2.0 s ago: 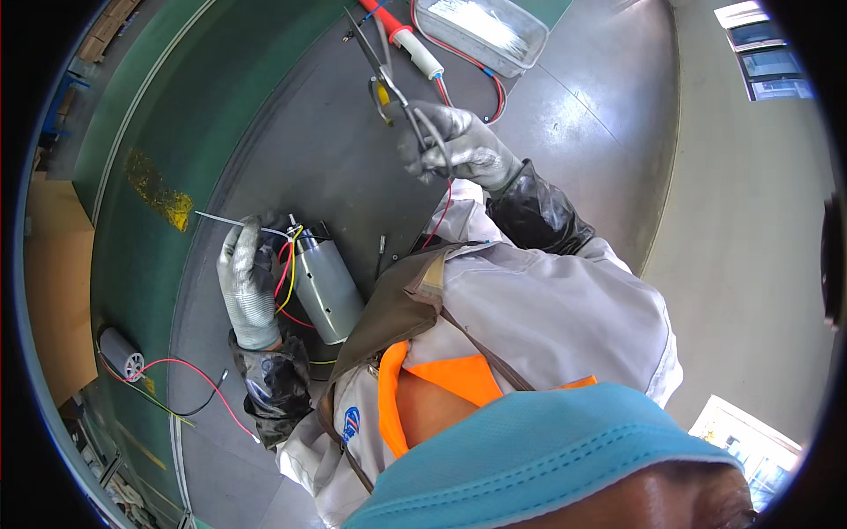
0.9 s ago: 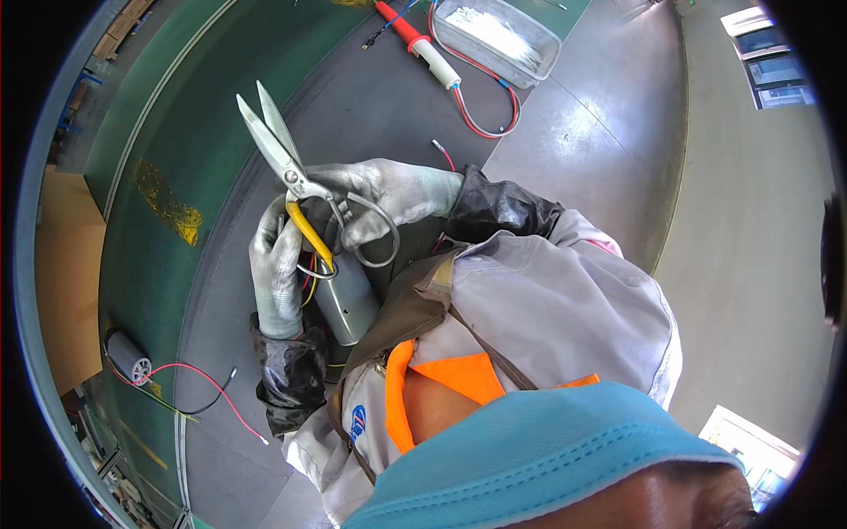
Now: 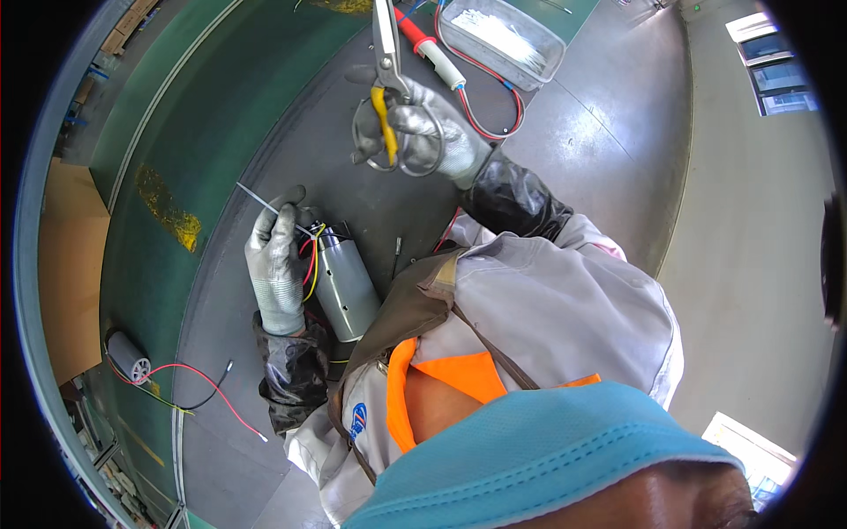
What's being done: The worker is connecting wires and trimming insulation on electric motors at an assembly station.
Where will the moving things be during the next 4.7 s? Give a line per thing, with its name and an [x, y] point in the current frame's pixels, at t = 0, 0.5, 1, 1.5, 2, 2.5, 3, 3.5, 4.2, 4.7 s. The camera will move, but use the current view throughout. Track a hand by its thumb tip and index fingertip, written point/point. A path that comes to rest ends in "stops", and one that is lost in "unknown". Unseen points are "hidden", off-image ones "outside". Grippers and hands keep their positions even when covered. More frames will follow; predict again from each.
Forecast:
yellow-handled scissors: [388, 82] [382, 169] [369, 203] [373, 124] stops
gray electric motor with wires: [343, 284] [343, 284] [343, 284] [343, 284] [211, 159] [177, 166] stops
blue test lead with clip: [413, 9] [413, 9] [413, 9] [413, 9] [413, 9] [413, 9] [275, 107] [385, 105] [394, 106] [404, 137]
white cable tie: [274, 209] [307, 203] [300, 211] hidden hidden hidden hidden hidden hidden hidden
left hand: [289, 211]/[296, 193] [278, 213]/[271, 187] [268, 222]/[273, 195] [301, 340]/[250, 310] [184, 175]/[181, 178] [256, 332]/[256, 304] [371, 342]/[378, 336] [267, 243]/[271, 223] [276, 232]/[281, 213] [279, 221]/[285, 202]
right hand: [395, 112]/[350, 81] [393, 194]/[374, 165] [378, 230]/[364, 191] [385, 188]/[370, 201] [228, 152]/[224, 161] [430, 12]/outside [345, 277]/[347, 278] [310, 206]/[291, 201] [314, 210]/[288, 188] [318, 205]/[294, 176]

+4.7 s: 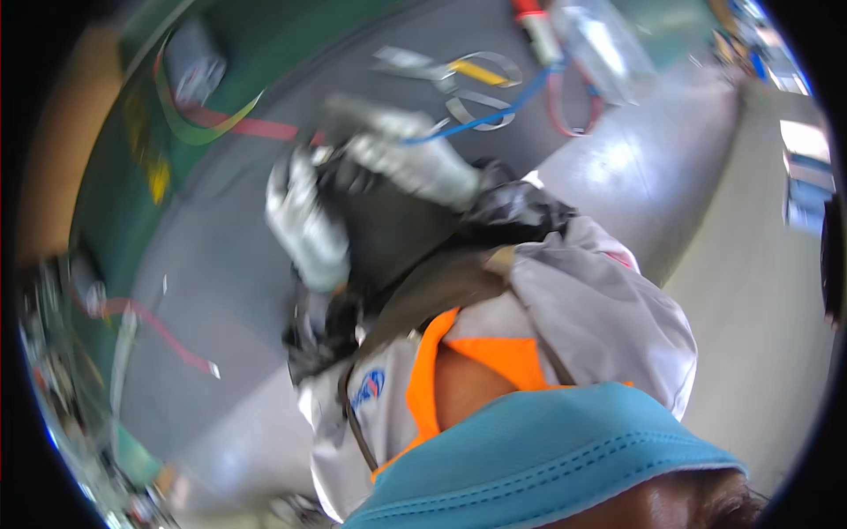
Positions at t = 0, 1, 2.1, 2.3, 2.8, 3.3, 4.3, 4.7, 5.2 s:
red and white test probe: [535, 24] [535, 24] [535, 24] [535, 24] [481, 15] [308, 55] [353, 16] [497, 15] [497, 15]
blue test lead with clip: [496, 114] [458, 131] [480, 110] [440, 81] [479, 63] [461, 115] [524, 40] [529, 24] outside
left hand: [298, 155]/[311, 133] [287, 167]/[300, 149] [298, 177]/[316, 144] [291, 188]/[309, 151] [299, 177]/[321, 146] [298, 183]/[320, 153] [304, 178]/[317, 158] [287, 183]/[319, 158] [165, 302]/[173, 304]
right hand: [352, 150]/[332, 107] [342, 152]/[330, 117] [343, 175]/[322, 136] [450, 64]/[456, 23] [494, 36]/[511, 10] [344, 52]/[328, 34] [384, 17]/[370, 1] [457, 101]/[438, 36] [459, 93]/[461, 87]

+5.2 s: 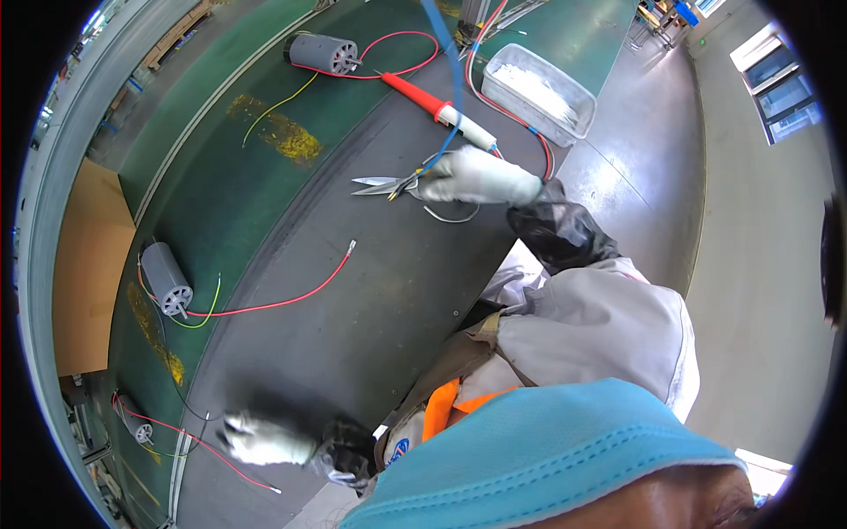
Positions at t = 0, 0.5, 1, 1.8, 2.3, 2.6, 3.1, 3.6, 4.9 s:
gray electric motor with wires: [324, 53] [324, 53] [317, 62] [353, 261] [362, 303] [357, 302] [362, 285] [397, 273] [406, 273]
blue test lead with clip: [455, 93] [471, 57] stops
left hand: [222, 415]/[228, 417] [425, 267]/[419, 230] [316, 253]/[288, 233] [317, 315]/[324, 297] [343, 336]/[349, 325] [330, 341]/[335, 329] [301, 270]/[318, 302] [356, 246]/[350, 245] [370, 246]/[363, 254]
right hand: [424, 198]/[427, 189] [336, 113]/[334, 95] [335, 73]/[327, 39] [411, 294]/[356, 255] [318, 267]/[276, 262] [329, 269]/[322, 266] [304, 363]/[281, 348] [521, 69]/[519, 51] [530, 55]/[523, 49]

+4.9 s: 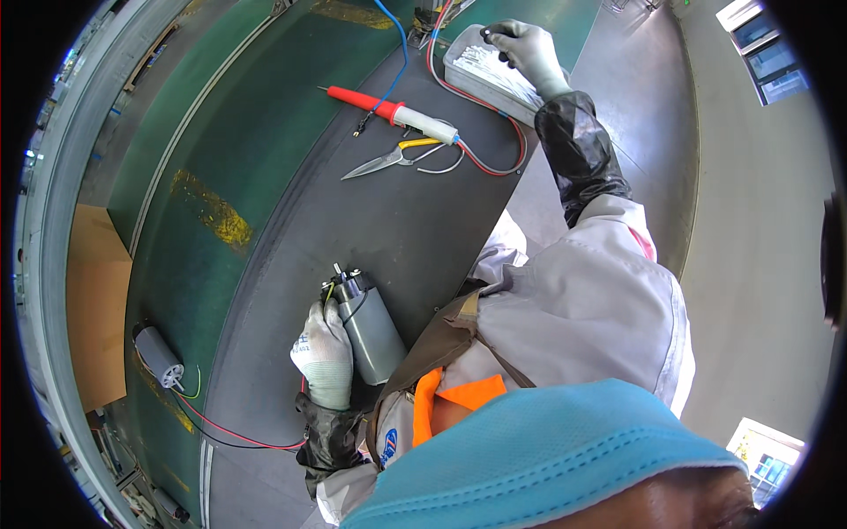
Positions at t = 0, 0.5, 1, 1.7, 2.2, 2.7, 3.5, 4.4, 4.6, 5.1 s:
yellow-handled scissors: [401, 156] [401, 156] [401, 156] [401, 156] [401, 156] [401, 156] [401, 156] [407, 206] [433, 224] [402, 242]
white cable tie: [492, 48] [396, 273] [329, 320] [316, 271] [328, 264] [354, 248] [354, 270] [310, 248] [311, 247] [330, 244]
left hand: [329, 303]/[327, 305] [327, 308]/[319, 323] [310, 326]/[325, 332] [320, 293]/[317, 284] [325, 283]/[321, 271] [333, 298]/[313, 283] [359, 297]/[355, 283] [309, 250]/[333, 240] [310, 270]/[301, 237] [301, 250]/[311, 229]
right hand: [496, 39]/[486, 32] [389, 216]/[373, 222] [368, 316]/[355, 315] [323, 264]/[306, 239] [322, 276]/[312, 267] [355, 222]/[353, 221] [351, 251]/[344, 258] [449, 226]/[425, 200] [480, 229]/[449, 206] [434, 249]/[411, 223]

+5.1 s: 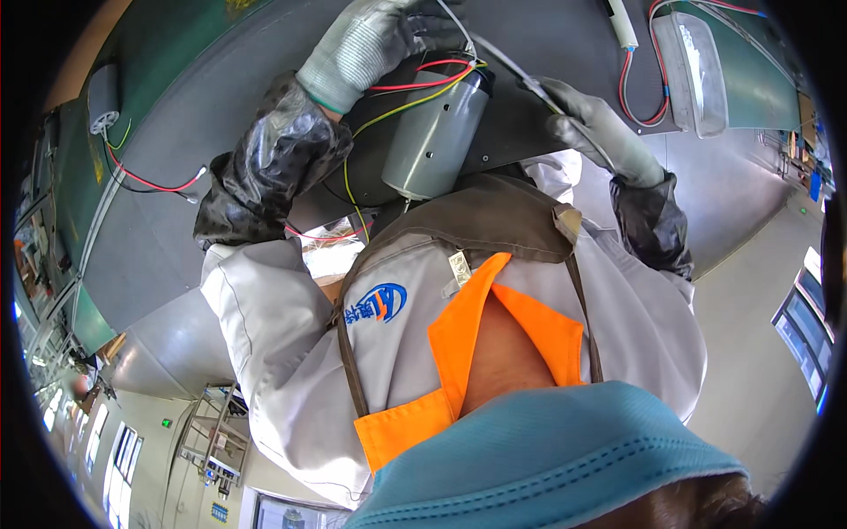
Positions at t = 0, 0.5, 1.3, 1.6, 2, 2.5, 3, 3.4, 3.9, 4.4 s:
yellow-handled scissors: [540, 90] [557, 68] [580, 59] stops
red and white test probe: [619, 21] [619, 21] [619, 21] [619, 21] [619, 21] [619, 21] [619, 21] [619, 21] [619, 21] outside
blue test lead with clip: outside outside outside outside outside [590, 8] [723, 171] [703, 176] [680, 202] [641, 63]
white cable tie: [457, 24] [290, 170] hidden hidden hidden hidden hidden hidden hidden hidden
left hand: [422, 1]/outside [287, 105]/[313, 83] outside [246, 125]/[269, 106] [305, 268]/[311, 265] [352, 151]/[361, 144] [349, 12]/[379, 2] [349, 7]/outside [377, 13]/[407, 6] [357, 45]/[388, 39]
right hand: [545, 124]/[537, 83] [546, 94]/[563, 57] outside outside [434, 43]/[427, 45] [420, 89]/[396, 65] [482, 55]/outside [455, 42]/outside [452, 44]/outside outside

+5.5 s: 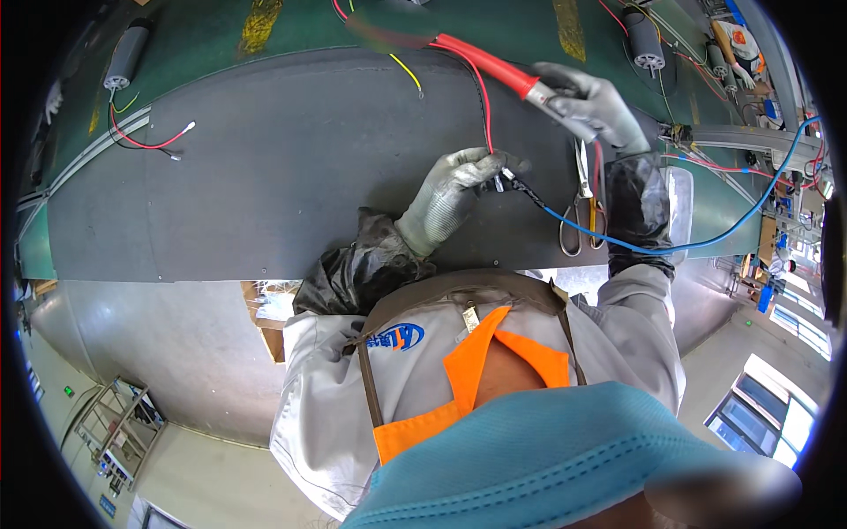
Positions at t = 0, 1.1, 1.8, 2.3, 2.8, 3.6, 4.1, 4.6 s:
gray electric motor with wires: [643, 40] [643, 40] [643, 40] [643, 40] [603, 28] [529, 77] [499, 96] [484, 151]
red and white test probe: [524, 86] [601, 108] [652, 147] stops
blue test lead with clip: [688, 246] [683, 215] [676, 117] [720, 146] [720, 146] [720, 146] [720, 146] hidden
left hand: [497, 153]/[519, 159] [477, 152]/[498, 162] [318, 115]/[310, 115] [485, 167]/[515, 143] [505, 157]/[521, 136] [490, 86]/[491, 53] [502, 64]/[511, 13] [487, 112]/[481, 73]
right hand: [549, 105]/[536, 69] [605, 139]/[607, 96] [583, 183]/[568, 166] [570, 60]/[580, 39] [610, 43]/[623, 29] [502, 168]/[512, 122] [522, 125]/[518, 75] [535, 176]/[559, 115]

